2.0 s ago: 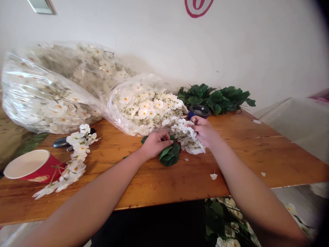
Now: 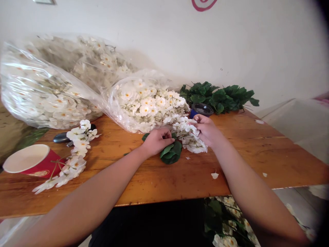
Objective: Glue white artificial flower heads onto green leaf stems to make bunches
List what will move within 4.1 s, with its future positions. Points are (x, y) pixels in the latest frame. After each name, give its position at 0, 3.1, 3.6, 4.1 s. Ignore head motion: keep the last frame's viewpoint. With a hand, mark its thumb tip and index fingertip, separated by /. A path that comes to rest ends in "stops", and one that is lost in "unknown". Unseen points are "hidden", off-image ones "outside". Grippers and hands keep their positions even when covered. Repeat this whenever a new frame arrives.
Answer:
white flower sprig: (188, 123) hidden (197, 123) (188, 124)

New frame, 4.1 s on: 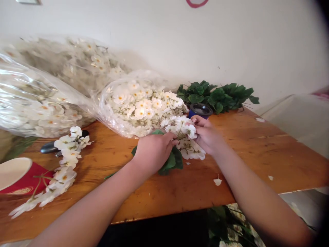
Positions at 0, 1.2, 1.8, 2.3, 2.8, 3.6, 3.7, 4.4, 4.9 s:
white flower sprig: (186, 127) (180, 130) (178, 131) (181, 130) (181, 131) (182, 130) (182, 130) hidden hidden
left hand: (175, 141)/(172, 140) (172, 141)/(169, 143) (169, 144)/(164, 148) (167, 147)/(164, 150) (166, 149)/(166, 151) (166, 146)/(164, 150) (164, 146)/(164, 151) (168, 144)/(162, 149) (168, 144)/(161, 148)
right hand: (187, 125)/(195, 124) (180, 138)/(176, 138) (178, 141)/(177, 144) (181, 143)/(178, 148) (179, 145)/(174, 150) (178, 145)/(174, 149) (177, 146)/(174, 150) (177, 135)/(175, 133) (198, 121)/(197, 122)

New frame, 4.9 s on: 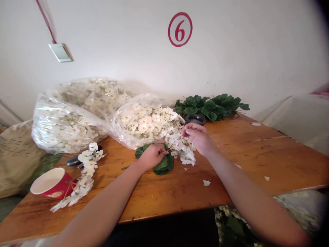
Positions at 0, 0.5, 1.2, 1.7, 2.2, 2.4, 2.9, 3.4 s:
green leaf stem with white flowers: (168, 155) (168, 154) (168, 155) (167, 155) (167, 154) (167, 152) (162, 144) (154, 133)
left hand: (168, 152)/(162, 156) (168, 152)/(163, 156) (168, 152)/(162, 157) (168, 153)/(163, 157) (167, 151)/(163, 156) (165, 144)/(161, 148) unknown

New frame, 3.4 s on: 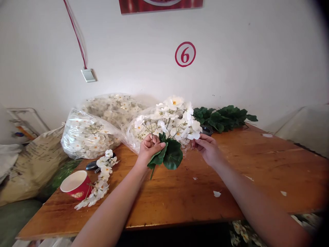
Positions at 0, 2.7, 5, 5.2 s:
right hand: (195, 140)/(195, 141) (199, 143)/(199, 147) (195, 146)/(198, 147) (194, 145)/(197, 147)

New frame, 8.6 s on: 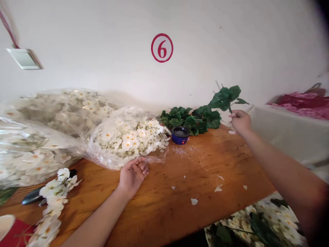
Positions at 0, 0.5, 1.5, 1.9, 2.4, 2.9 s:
green leaf stem with bare prongs: (225, 98) (247, 79) (147, 184) (144, 183) (143, 179) (142, 180)
left hand: (138, 159)/(143, 160) (141, 161)/(145, 162) (150, 173)/(153, 169) (150, 171)/(151, 171) (152, 174)/(152, 173) (151, 174)/(151, 173)
right hand: (233, 116)/(230, 113) (228, 109)/(226, 107) (145, 201)/(141, 192) (176, 162)/(174, 157) (174, 173)/(173, 161) (173, 162)/(170, 155)

